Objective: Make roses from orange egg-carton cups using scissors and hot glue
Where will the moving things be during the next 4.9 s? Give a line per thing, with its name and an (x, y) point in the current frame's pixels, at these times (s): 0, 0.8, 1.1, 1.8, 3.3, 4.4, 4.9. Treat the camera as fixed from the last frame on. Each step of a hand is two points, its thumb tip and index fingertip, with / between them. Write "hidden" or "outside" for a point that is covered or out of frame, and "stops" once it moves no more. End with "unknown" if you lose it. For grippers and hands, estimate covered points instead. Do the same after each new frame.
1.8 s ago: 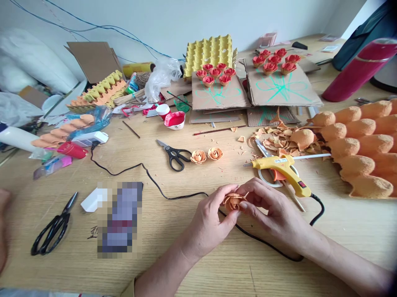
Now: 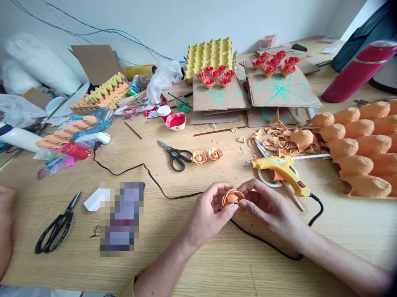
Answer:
orange egg-carton rose: (233, 199) (233, 197) (234, 201) (235, 195) (192, 142) stops
left hand: (236, 205)/(234, 191) (236, 200)/(237, 190) (239, 203)/(243, 196) (243, 204)/(237, 187) (191, 147)/(190, 138) unknown
right hand: (240, 200)/(239, 200) (240, 202)/(238, 198) (239, 203)/(238, 202) (241, 199)/(239, 196) (276, 184)/(270, 186) (316, 197)/(305, 196) unknown

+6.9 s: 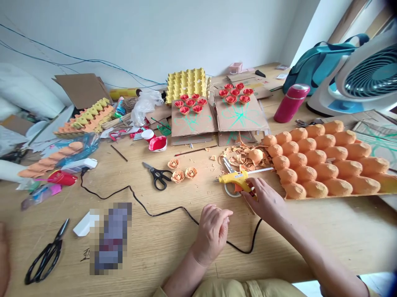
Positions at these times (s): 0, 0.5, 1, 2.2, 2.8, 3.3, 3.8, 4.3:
yellow hot glue gun: (238, 179) (237, 178) (238, 180) (238, 179) (235, 176) (238, 169) (232, 167) (237, 168)
orange egg-carton cup: (256, 156) (256, 156) (256, 156) (219, 210) (221, 212) (222, 212) (221, 211) (219, 210)
left hand: (224, 218)/(233, 215) (219, 215)/(227, 215) (222, 218)/(228, 217) (215, 213)/(217, 199) (219, 218)/(219, 202) (219, 217)/(219, 202) (218, 216)/(218, 200) (217, 214)/(216, 199)
right hand: (244, 190)/(245, 185) (245, 188)/(248, 184) (265, 167)/(262, 164) (241, 197)/(239, 188) (235, 188)/(239, 171) (239, 178)/(239, 162) (235, 177)/(236, 167) (242, 176)/(241, 166)

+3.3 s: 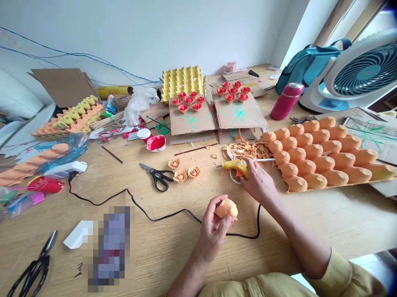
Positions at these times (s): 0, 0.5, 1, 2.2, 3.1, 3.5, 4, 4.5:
yellow hot glue gun: (239, 166) (233, 164) (238, 165) (240, 164) (219, 166) (195, 162) (215, 158) (204, 164)
orange egg-carton cup: (226, 210) (225, 209) (224, 208) (228, 214) (217, 225) (190, 196) (169, 173) (161, 192)
left hand: (231, 215)/(227, 200) (229, 213)/(226, 198) (227, 212)/(223, 197) (229, 214)/(229, 217) (214, 210)/(218, 215) (164, 175)/(163, 170) (178, 164)/(176, 163) (170, 181)/(167, 173)
right hand: (242, 175)/(242, 159) (239, 174)/(239, 164) (245, 172)/(243, 163) (246, 174)/(247, 169) (227, 180)/(228, 176) (202, 176)/(202, 173) (221, 171)/(221, 171) (209, 176)/(211, 175)

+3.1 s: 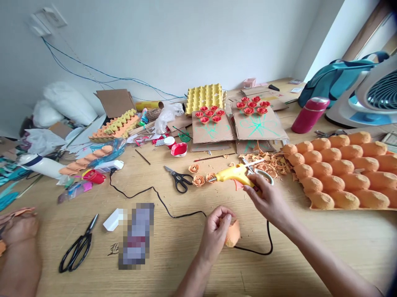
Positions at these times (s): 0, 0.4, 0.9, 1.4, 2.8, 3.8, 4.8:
orange egg-carton rose: (194, 167) (194, 167) (194, 167) (194, 167) (194, 167) (194, 167) (206, 161)
yellow hot glue gun: (237, 173) (215, 167) (233, 165) (223, 169) (176, 175) stops
orange egg-carton cup: (232, 233) (204, 200) (186, 178) (179, 194) (167, 222) (180, 218) (178, 222)
black-handled scissors with silver blades: (178, 177) (178, 175) (175, 173) (179, 174) (174, 169) stops
left hand: (230, 213)/(234, 220) (185, 178)/(184, 173) (197, 169)/(195, 168) (189, 183)/(187, 176) (173, 199)/(177, 202) (192, 196)/(190, 204) (185, 199)/(190, 204)
right hand: (244, 186)/(245, 183) (221, 179)/(221, 178) (239, 177)/(238, 178) (228, 180)/(229, 181) (172, 182)/(176, 177) (187, 182)/(188, 177) (211, 163)/(208, 165)

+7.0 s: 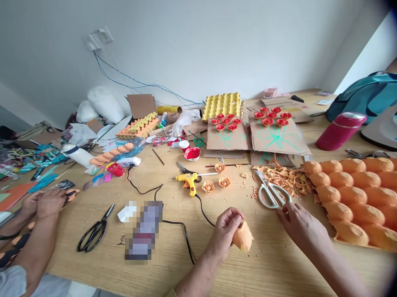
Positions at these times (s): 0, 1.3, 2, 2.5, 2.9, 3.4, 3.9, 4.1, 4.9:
orange egg-carton cup: (243, 237) (241, 235) (227, 226) (228, 226) (234, 228) (243, 217) (242, 214) stops
white-handled scissors: (267, 187) (268, 185) (318, 199) (324, 185) (264, 200) (268, 205) (271, 206) stops
left hand: (244, 216)/(241, 221) (242, 217)/(238, 219) (224, 207)/(223, 209) (226, 208)/(225, 210) (230, 205)/(231, 212) (237, 212)/(239, 205) (240, 214)/(240, 207) (233, 210)/(237, 205) (238, 214)/(237, 203)
right hand: (279, 208)/(284, 216) (269, 195)/(272, 193) (345, 205)/(310, 211) (320, 195)/(306, 194) (255, 212)/(254, 209) (253, 220)/(255, 213) (255, 218)/(258, 213) stops

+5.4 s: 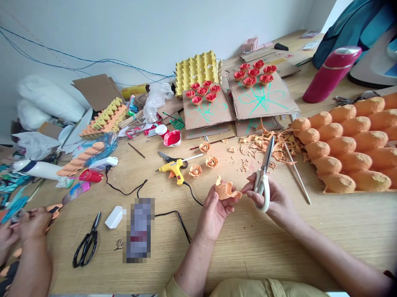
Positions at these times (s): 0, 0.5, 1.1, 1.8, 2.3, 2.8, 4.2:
orange egg-carton cup: (226, 191) (233, 193) (215, 197) (214, 195) (227, 202) (226, 202) (219, 205)
white-handled scissors: (264, 177) (270, 173) (267, 176) (238, 201) (241, 201) stops
left hand: (218, 191)/(225, 184) (228, 202)/(223, 185) (210, 192)/(218, 187) (203, 193)/(207, 184) (216, 199)/(217, 190) (215, 200)/(217, 191) (208, 194)/(216, 191)
right hand: (247, 194)/(249, 182) (251, 188)/(254, 179) (248, 192)/(251, 182) (239, 217)/(243, 207) (240, 215)/(241, 204) (240, 212)/(252, 212) (240, 214)/(250, 215)

